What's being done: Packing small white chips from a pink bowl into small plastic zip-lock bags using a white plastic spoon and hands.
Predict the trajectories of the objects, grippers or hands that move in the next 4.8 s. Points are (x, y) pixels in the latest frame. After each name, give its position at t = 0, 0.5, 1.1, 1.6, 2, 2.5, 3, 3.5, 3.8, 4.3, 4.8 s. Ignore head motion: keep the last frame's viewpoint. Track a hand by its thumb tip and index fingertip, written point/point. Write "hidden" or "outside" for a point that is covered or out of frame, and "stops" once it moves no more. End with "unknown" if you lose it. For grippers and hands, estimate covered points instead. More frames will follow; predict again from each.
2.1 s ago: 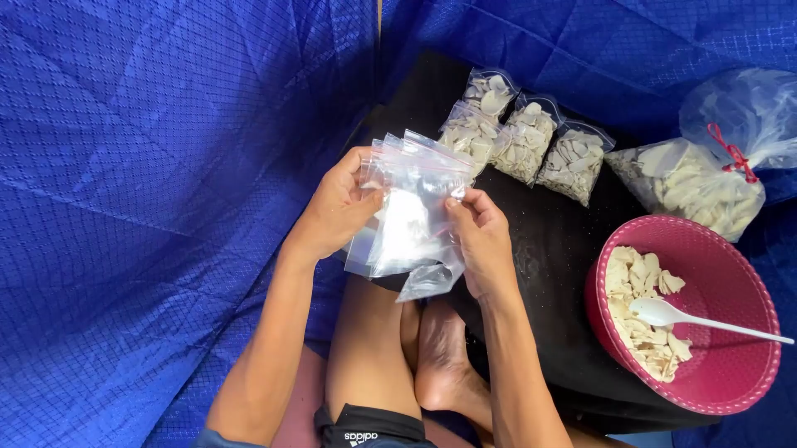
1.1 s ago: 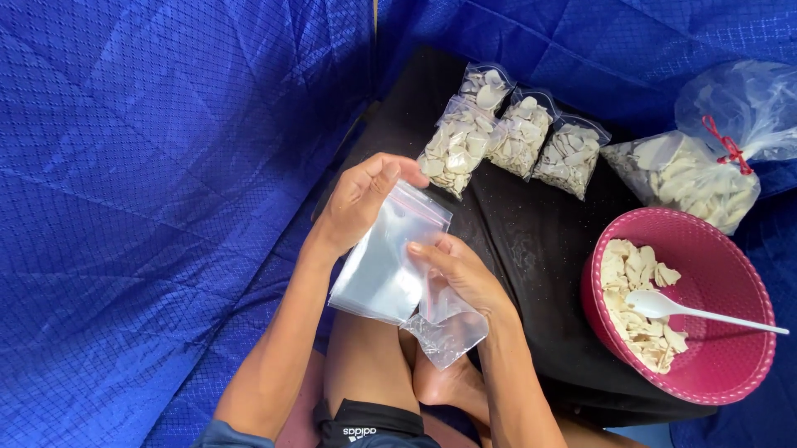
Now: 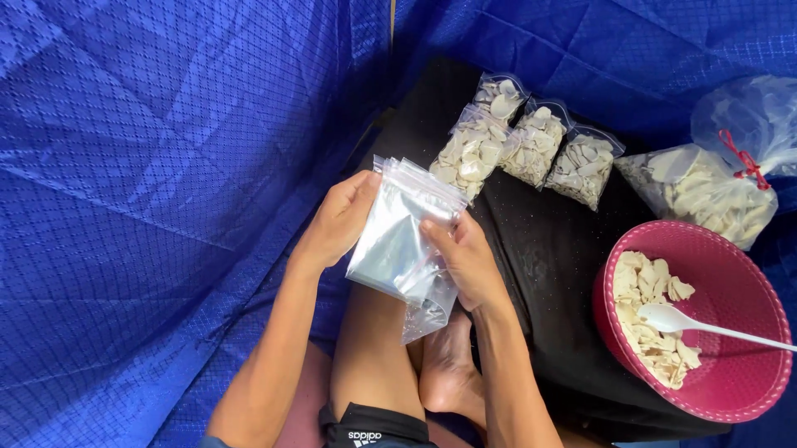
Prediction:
stack of empty zip-lock bags: (401, 229) (392, 226) (376, 191) (379, 184) stops
single clear zip-lock bag: (430, 307) (432, 294) (416, 252) (487, 239) (533, 235) (558, 232) (523, 246) (506, 265) (499, 269) (540, 267) (587, 311)
left hand: (372, 176)/(390, 204) (384, 192)/(396, 198) (351, 185)/(347, 170) (373, 175)/(350, 155) (500, 248)/(499, 242) (500, 220)/(481, 188) (468, 183)/(478, 165) (513, 246)/(513, 246) (514, 256)/(505, 253) (510, 214)/(522, 228) (612, 307)/(583, 307)
right hand: (423, 228)/(426, 213) (419, 210)/(418, 210) (416, 196)/(428, 181) (527, 189)/(534, 169) (582, 233)/(619, 204) (623, 254)/(658, 232) (573, 252)/(564, 245) (538, 265)/(570, 233) (542, 262)/(541, 252) (573, 289)/(568, 277) (611, 332)/(596, 327)

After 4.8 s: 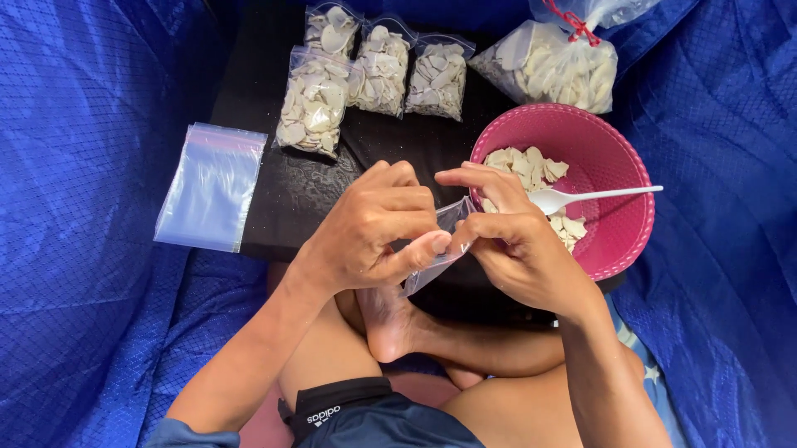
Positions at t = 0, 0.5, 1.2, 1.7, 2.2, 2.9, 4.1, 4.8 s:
single clear zip-lock bag: (438, 249) (393, 326) (453, 240) (392, 243) (384, 272) (423, 273) (450, 241) (463, 244)
left hand: (447, 242)/(428, 250) (512, 290)/(472, 277) (429, 265)/(430, 175) (335, 201)/(314, 156) (399, 324)/(425, 222) (441, 343)/(441, 294) (417, 282)/(441, 274) (474, 297)/(492, 181)
right hand: (476, 254)/(457, 259) (453, 285)/(466, 282) (510, 255)/(468, 230) (400, 298)/(402, 216) (386, 311)/(399, 277) (458, 311)/(451, 297) (489, 279)/(480, 258) (482, 266)/(479, 247)

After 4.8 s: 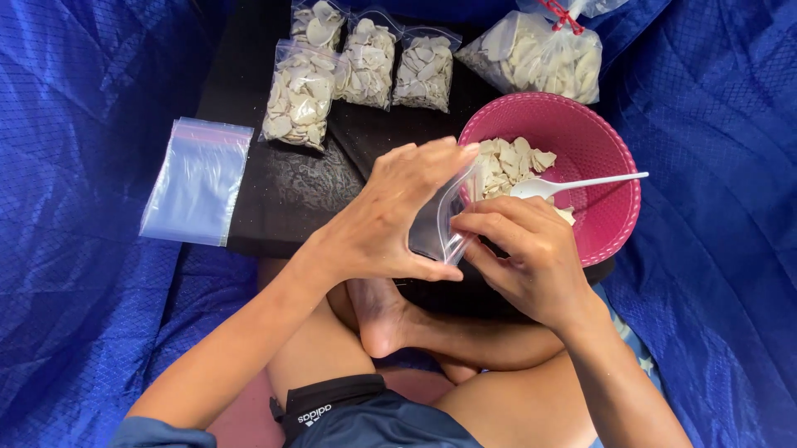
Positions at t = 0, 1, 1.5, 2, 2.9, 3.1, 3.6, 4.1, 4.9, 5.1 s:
single clear zip-lock bag: (443, 221) (428, 210) (393, 182) (402, 177) (399, 176) (391, 174) (401, 168) (405, 175) (404, 177) (407, 182)
white plastic spoon: (574, 184) (574, 184) (556, 198) (559, 195) (562, 143) (547, 191) (559, 197) (605, 207) (569, 189) (569, 189)
left hand: (456, 275)/(469, 156) (443, 265)/(457, 143) (422, 178)/(408, 106) (424, 177)/(408, 113) (421, 169)/(407, 106) (392, 133)/(396, 102) (404, 132)/(404, 105) (405, 143)/(403, 118) (408, 143)/(398, 111) (411, 147)/(402, 113)
right hand: (463, 244)/(458, 224) (452, 242)/(445, 223) (559, 207)/(555, 176) (580, 203)/(566, 193) (571, 149)/(568, 152) (561, 194)/(551, 185) (576, 213)/(564, 196) (633, 212)/(633, 218) (591, 195)/(576, 201) (589, 194)/(570, 192)

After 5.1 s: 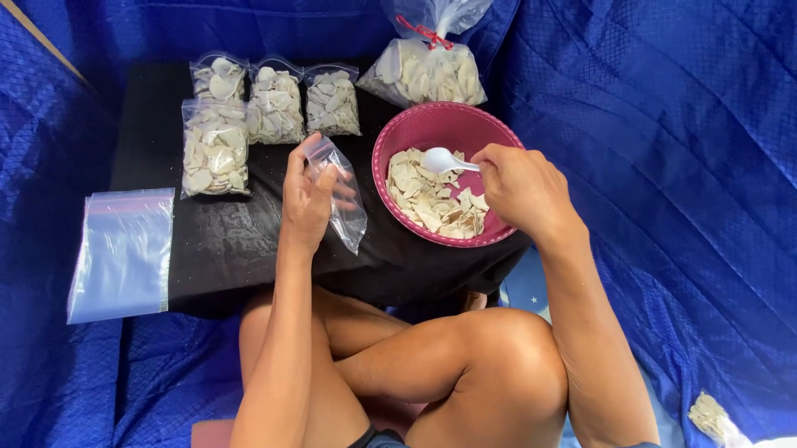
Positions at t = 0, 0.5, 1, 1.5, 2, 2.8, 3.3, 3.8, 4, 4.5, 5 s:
single clear zip-lock bag: (339, 194) (356, 104) (354, 92) (375, 98) (364, 97) (365, 105) (371, 113) (374, 114) (374, 113) (375, 113) (372, 119)
white plastic spoon: (473, 167) (440, 163) (502, 146) (452, 190) (468, 139) (513, 132) (515, 136) (518, 140) (490, 163) (474, 150) (456, 146)
left hand: (333, 162)/(319, 135) (368, 76)/(359, 46) (374, 110)/(354, 48) (399, 125)/(383, 54) (391, 120)/(362, 51) (404, 151)/(376, 61) (401, 151)/(386, 80) (401, 168)/(385, 79) (401, 165)/(384, 81) (399, 162)/(377, 69) (398, 148)/(379, 84)
right hand: (489, 167)/(477, 169) (457, 170)/(441, 164) (514, 142)/(514, 146) (469, 183)/(480, 202) (487, 153)/(477, 134) (523, 135)/(525, 133) (477, 159)/(470, 157) (529, 143)/(537, 147) (506, 167)/(501, 162) (495, 159)/(487, 153) (467, 144)/(470, 154)

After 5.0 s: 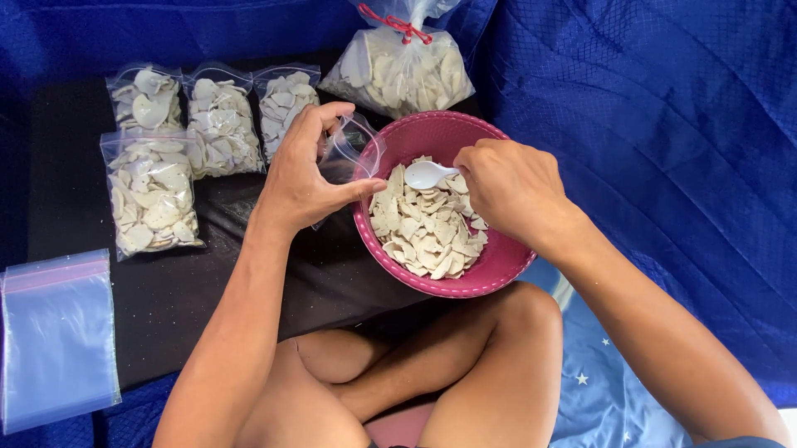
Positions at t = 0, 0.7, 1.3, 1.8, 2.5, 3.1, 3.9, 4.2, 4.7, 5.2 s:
white plastic spoon: (455, 171) (440, 181) (461, 164) (355, 152) (497, 185) (495, 244) (450, 186) (506, 152) (486, 168) (447, 195)
right hand: (468, 169)/(472, 178) (456, 183)/(449, 184) (480, 169)/(467, 166) (378, 140)/(392, 143) (528, 182)/(523, 183) (520, 237)/(521, 239) (476, 193)/(461, 179) (531, 163)/(520, 154) (502, 175)/(497, 169) (463, 197)/(452, 199)

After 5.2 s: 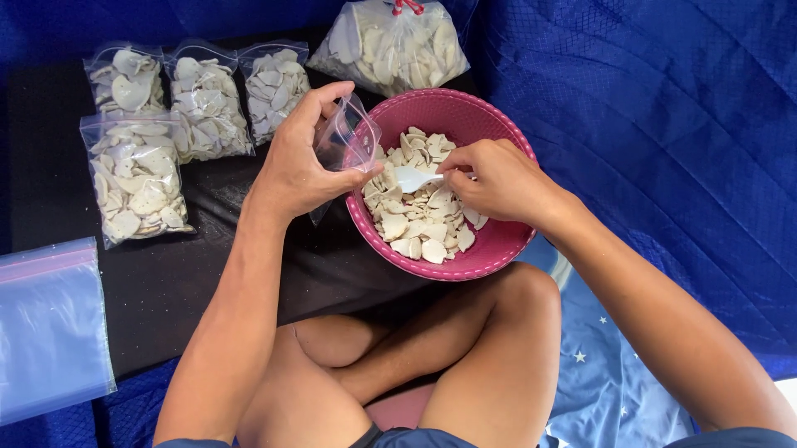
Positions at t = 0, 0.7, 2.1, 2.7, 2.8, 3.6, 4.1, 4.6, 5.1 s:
single clear zip-lock bag: (346, 141) (339, 144) (338, 145) (336, 139) (328, 135) (312, 123) (331, 134) (303, 117) (209, 131)
white plastic spoon: (442, 177) (394, 124) (443, 131) (417, 102) (439, 98) (424, 179) (434, 116) (434, 149) hidden
left hand: (376, 175)/(352, 91) (373, 176)/(346, 89) (376, 183)/(343, 92) (377, 178)/(338, 82) (376, 169)/(325, 67) (375, 156)/(293, 48) (383, 172)/(322, 67) (366, 149)/(277, 43) (236, 160)/(98, 90)
right hand: (458, 178)/(447, 180) (420, 124)/(409, 121) (466, 137)/(454, 135) (442, 108)/(428, 94) (467, 103)/(454, 90) (440, 183)/(430, 182) (455, 119)/(442, 112) (461, 152)/(449, 150) (283, 156)/(267, 162)

